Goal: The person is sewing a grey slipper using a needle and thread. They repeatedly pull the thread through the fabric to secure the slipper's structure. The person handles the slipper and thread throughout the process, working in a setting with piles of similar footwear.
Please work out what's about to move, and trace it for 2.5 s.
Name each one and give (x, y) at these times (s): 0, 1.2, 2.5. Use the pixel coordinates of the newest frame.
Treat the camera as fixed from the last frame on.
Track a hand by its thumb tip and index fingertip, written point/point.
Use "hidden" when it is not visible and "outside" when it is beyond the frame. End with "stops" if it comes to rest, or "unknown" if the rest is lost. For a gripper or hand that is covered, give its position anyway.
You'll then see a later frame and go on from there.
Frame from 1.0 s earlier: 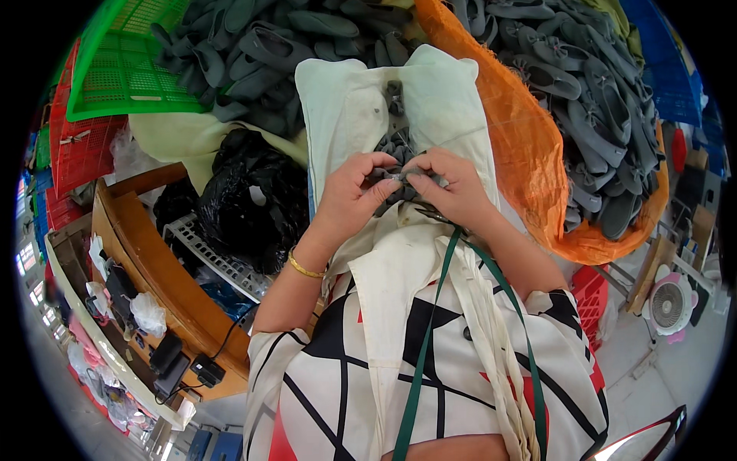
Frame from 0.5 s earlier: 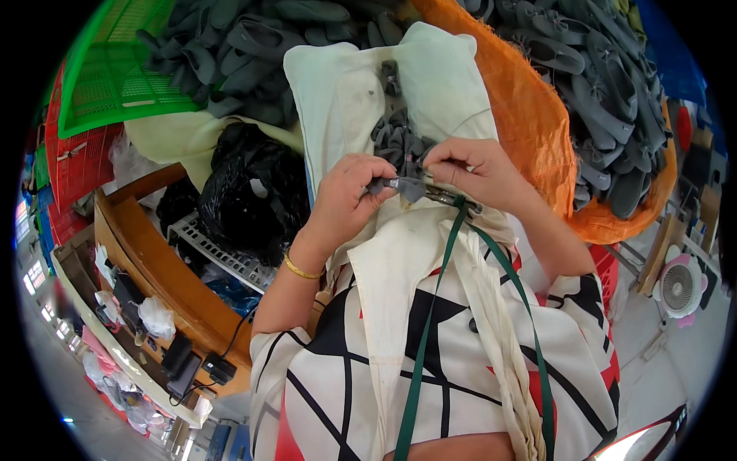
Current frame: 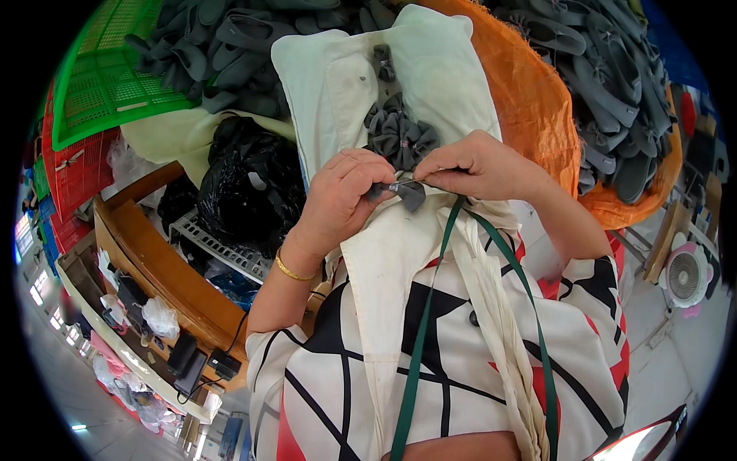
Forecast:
small grey fabric bow: (398, 188) (413, 205) (395, 181)
sewing needle with thread: (412, 180) (418, 198) (409, 177)
left hand: (392, 193)/(388, 176) (403, 211)/(406, 195) (406, 190)/(403, 179)
right hand: (436, 180)/(421, 175) (434, 199)/(426, 197) (422, 181)/(426, 172)

